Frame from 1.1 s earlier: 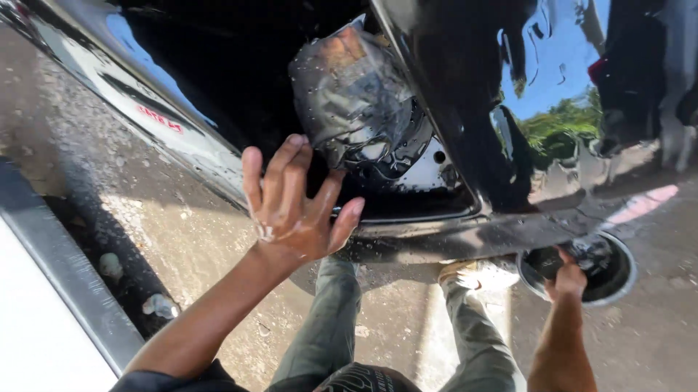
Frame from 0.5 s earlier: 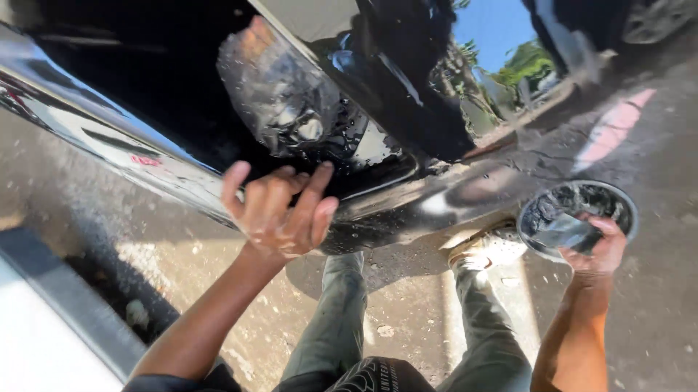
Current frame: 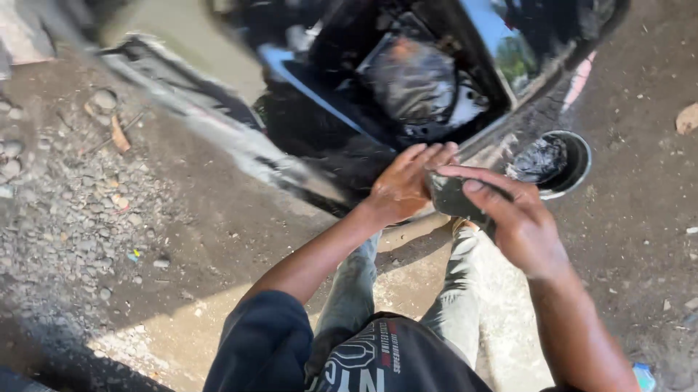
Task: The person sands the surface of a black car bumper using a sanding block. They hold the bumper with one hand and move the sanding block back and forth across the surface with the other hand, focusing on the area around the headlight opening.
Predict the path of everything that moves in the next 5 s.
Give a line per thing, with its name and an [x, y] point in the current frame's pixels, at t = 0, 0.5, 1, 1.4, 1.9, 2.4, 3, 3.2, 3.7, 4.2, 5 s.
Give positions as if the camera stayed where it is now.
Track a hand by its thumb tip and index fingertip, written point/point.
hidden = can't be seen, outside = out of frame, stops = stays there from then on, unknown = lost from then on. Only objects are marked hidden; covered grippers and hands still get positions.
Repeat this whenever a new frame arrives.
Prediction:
dark gray sanding block: [460, 198] [558, 191] [486, 248] [442, 140] [393, 111] [463, 93] [446, 96] [426, 110] [468, 95] [380, 101] [446, 109]
left hand: [433, 180]/[443, 158] [301, 56]/outside [390, 213]/[421, 183] outside outside outside outside outside outside stops
right hand: [475, 185]/[447, 176] [566, 212]/[560, 184] [484, 245]/[495, 239] [428, 160]/[449, 144] [385, 155]/[410, 111] [421, 133]/[453, 93] [423, 133]/[456, 94] [416, 136]/[453, 92] [442, 131]/[472, 98] [382, 140]/[406, 92] [420, 141]/[456, 100]

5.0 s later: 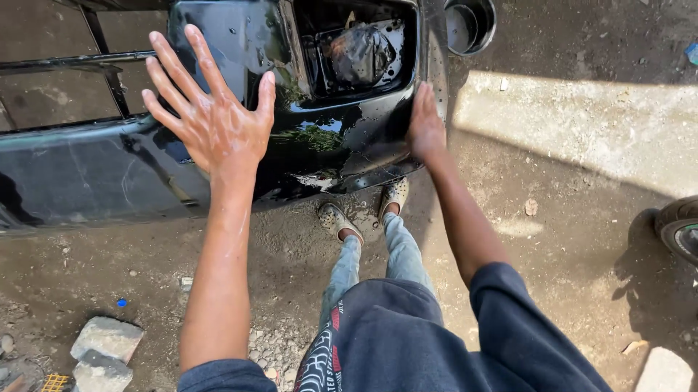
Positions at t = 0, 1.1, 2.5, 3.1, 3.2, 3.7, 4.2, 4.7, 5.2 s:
dark gray sanding block: [422, 94] [392, 127] [406, 130] [430, 82] [418, 118] [426, 117] [406, 118] [404, 123] [393, 135]
left hand: [265, 78]/[184, 27] [262, 76]/[182, 28] [265, 73]/[184, 18] [265, 69]/[186, 13] [265, 68]/[186, 12] [263, 67]/[184, 11] [259, 71]/[181, 15] [255, 70]/[175, 12] [251, 68]/[170, 23]
right hand: [429, 128]/[421, 83] [405, 145]/[395, 111] [411, 159]/[412, 119] [435, 125]/[429, 77] [434, 152]/[418, 108] [414, 154]/[419, 116] [405, 151]/[406, 114] [400, 162]/[396, 124] [385, 168]/[378, 133]

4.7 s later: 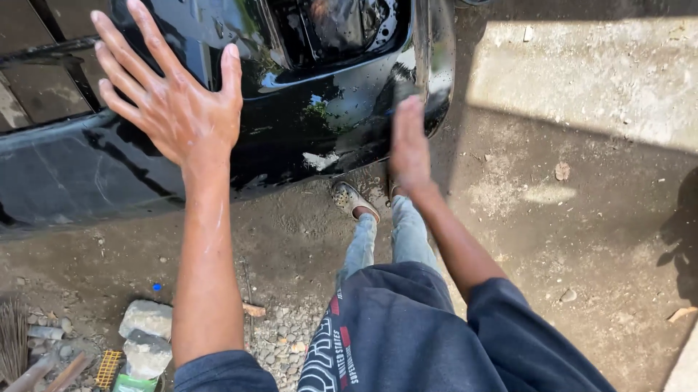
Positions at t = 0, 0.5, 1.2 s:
dark gray sanding block: [407, 105] [394, 118] [351, 118]
left hand: [228, 61]/[129, 5] [224, 60]/[128, 18] [217, 57]/[124, 28]
right hand: [405, 147]/[398, 106] [387, 155]/[377, 117] [340, 147]/[336, 117]

